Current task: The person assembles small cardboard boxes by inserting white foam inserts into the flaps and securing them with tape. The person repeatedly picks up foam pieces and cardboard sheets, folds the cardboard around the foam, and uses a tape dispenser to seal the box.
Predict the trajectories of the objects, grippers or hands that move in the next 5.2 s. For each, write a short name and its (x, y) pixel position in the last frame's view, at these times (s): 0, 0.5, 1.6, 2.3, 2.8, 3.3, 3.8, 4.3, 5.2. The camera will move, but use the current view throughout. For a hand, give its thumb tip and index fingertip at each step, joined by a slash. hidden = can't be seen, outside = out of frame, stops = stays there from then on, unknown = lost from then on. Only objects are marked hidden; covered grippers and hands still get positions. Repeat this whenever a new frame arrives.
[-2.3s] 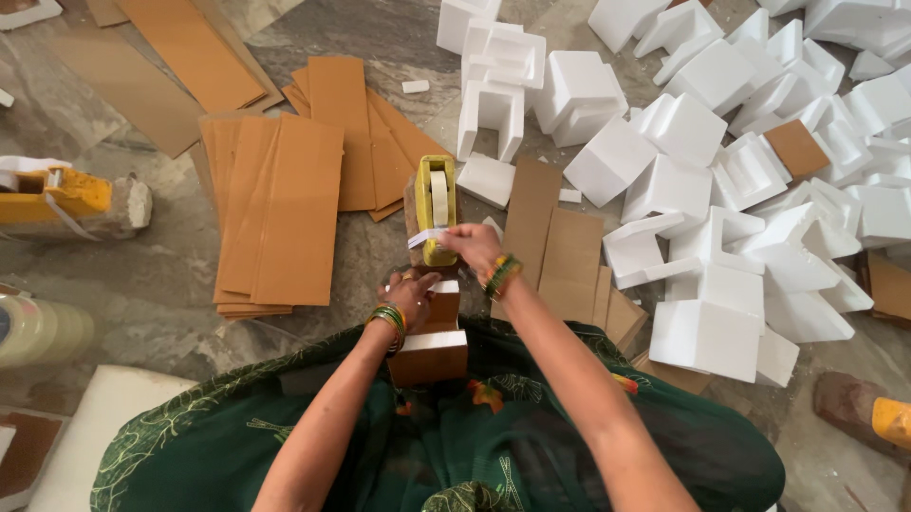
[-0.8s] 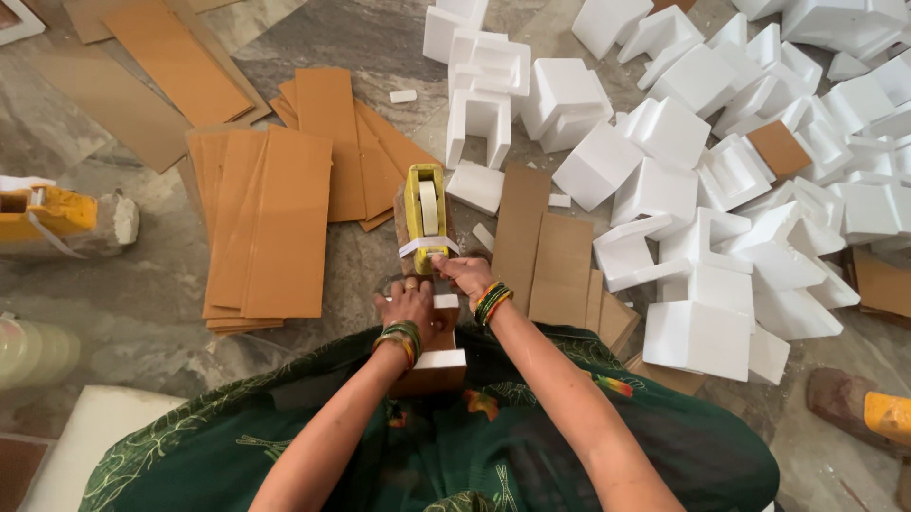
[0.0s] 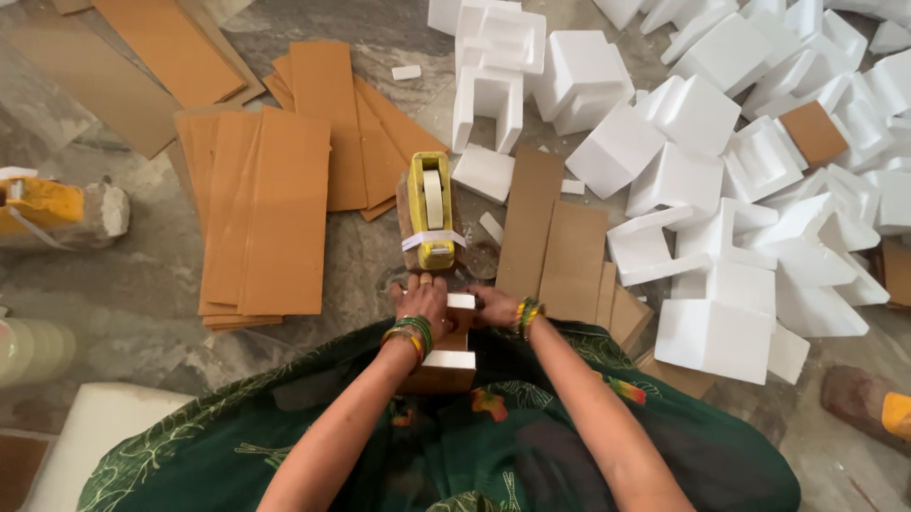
cardboard-covered foam channel: (444, 346) (444, 338) (455, 342) (461, 346) (455, 345) (457, 338) (438, 305) (428, 292) (439, 302)
left hand: (450, 324)/(437, 289) (424, 299)/(428, 281) (430, 308)/(429, 290) (435, 322)/(427, 294) (434, 328)/(433, 301) (435, 345)/(432, 325) (422, 328)/(389, 303) (416, 322)/(380, 306) (428, 325)/(424, 320)
right hand: (466, 320)/(455, 299) (458, 335)/(456, 317) (440, 336)/(444, 334) (436, 280)/(444, 284) (447, 264)/(456, 277) (443, 232)/(450, 237) (444, 216)/(450, 219) (434, 311)/(434, 315) (476, 333)/(473, 326)

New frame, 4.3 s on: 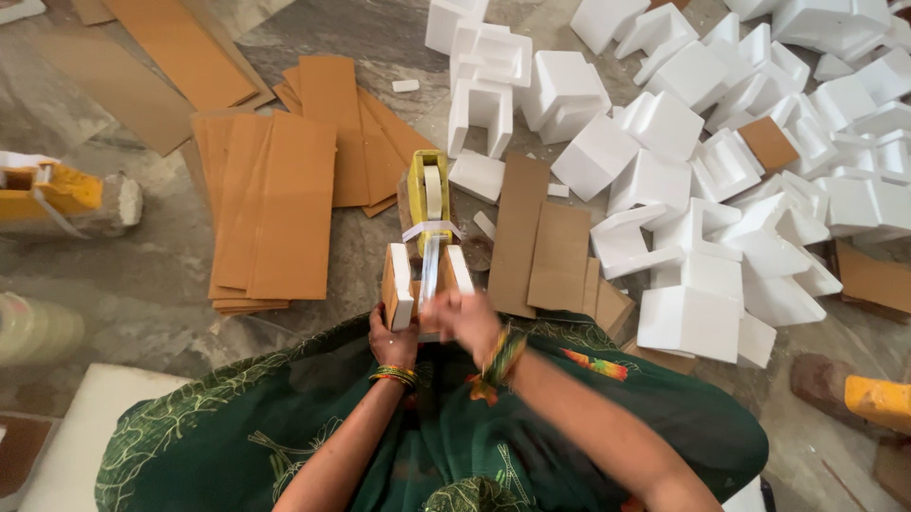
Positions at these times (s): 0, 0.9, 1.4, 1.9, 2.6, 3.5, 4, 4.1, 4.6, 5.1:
cardboard-covered foam channel: (426, 289) (436, 299) (439, 291) (440, 289) (440, 345) (471, 358) (450, 372) (396, 301) hidden hidden
orange-brown cardboard sheet: (295, 206) (295, 206) (295, 206) (295, 206) (295, 206) (295, 206) (295, 206) (295, 206) (295, 206) (287, 187)
left hand: (414, 317)/(379, 302) (426, 319)/(421, 315) (431, 315)/(425, 312) (427, 318)/(410, 301) (423, 371)/(390, 337) (452, 396)/(485, 407) (422, 360)/(427, 344) (358, 303)/(345, 278) (301, 280)/(250, 237) (266, 246)/(258, 241)
right hand: (433, 303)/(432, 308) (471, 330)/(469, 323) (445, 343)/(447, 332) (505, 253)/(487, 250) (427, 294)/(430, 294) (491, 352)/(445, 288) (455, 288)/(446, 292) (474, 276)/(468, 279) (528, 321)/(528, 314) (646, 285)/(650, 265)

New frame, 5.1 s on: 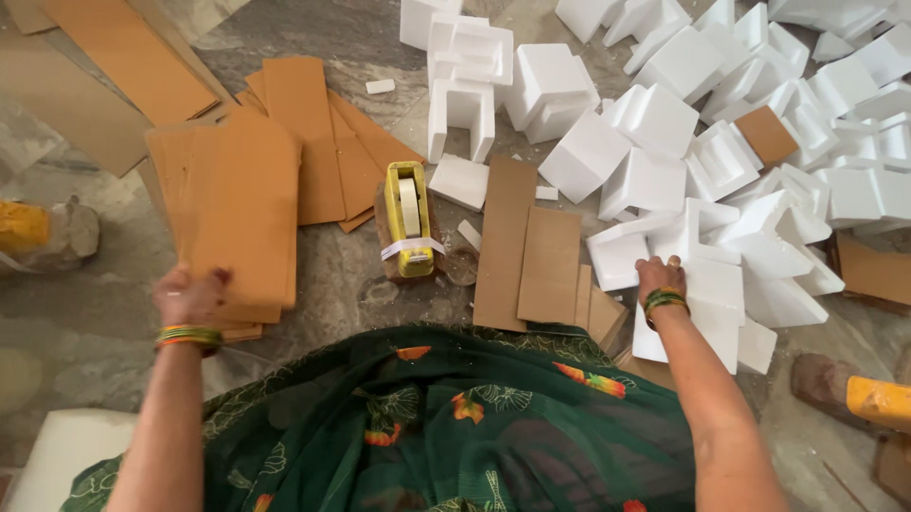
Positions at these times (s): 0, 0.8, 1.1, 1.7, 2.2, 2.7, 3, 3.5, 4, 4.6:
white U-shaped foam insert: (629, 253) (593, 275) (603, 263) (508, 343) (482, 328) (450, 328) (433, 346) (440, 347) (441, 346) (426, 375)
orange-brown cardboard sheet: (245, 210) (249, 240) (273, 183) (423, 387) (422, 361) (427, 377) (476, 300) (427, 391) (478, 303) (459, 303)
orange cardboard sheet: (282, 228) (283, 261) (296, 268) stops
left hand: (229, 273)/(220, 267) (213, 319)/(206, 301) (236, 318)/(249, 318) (435, 439)/(433, 424) (396, 367)/(378, 361) (388, 377)/(380, 366) (390, 356)/(398, 351) (379, 377)/(368, 356) (397, 399)/(402, 326) (437, 394)/(433, 392)
right hand: (637, 287)/(640, 265) (582, 274)/(597, 260) (603, 256)/(615, 253) (482, 329)/(495, 302) (458, 325)/(473, 298) (424, 338)/(433, 308) (405, 352)/(412, 348) (424, 373)/(422, 346) (433, 394)/(425, 371) (467, 284)/(473, 270)

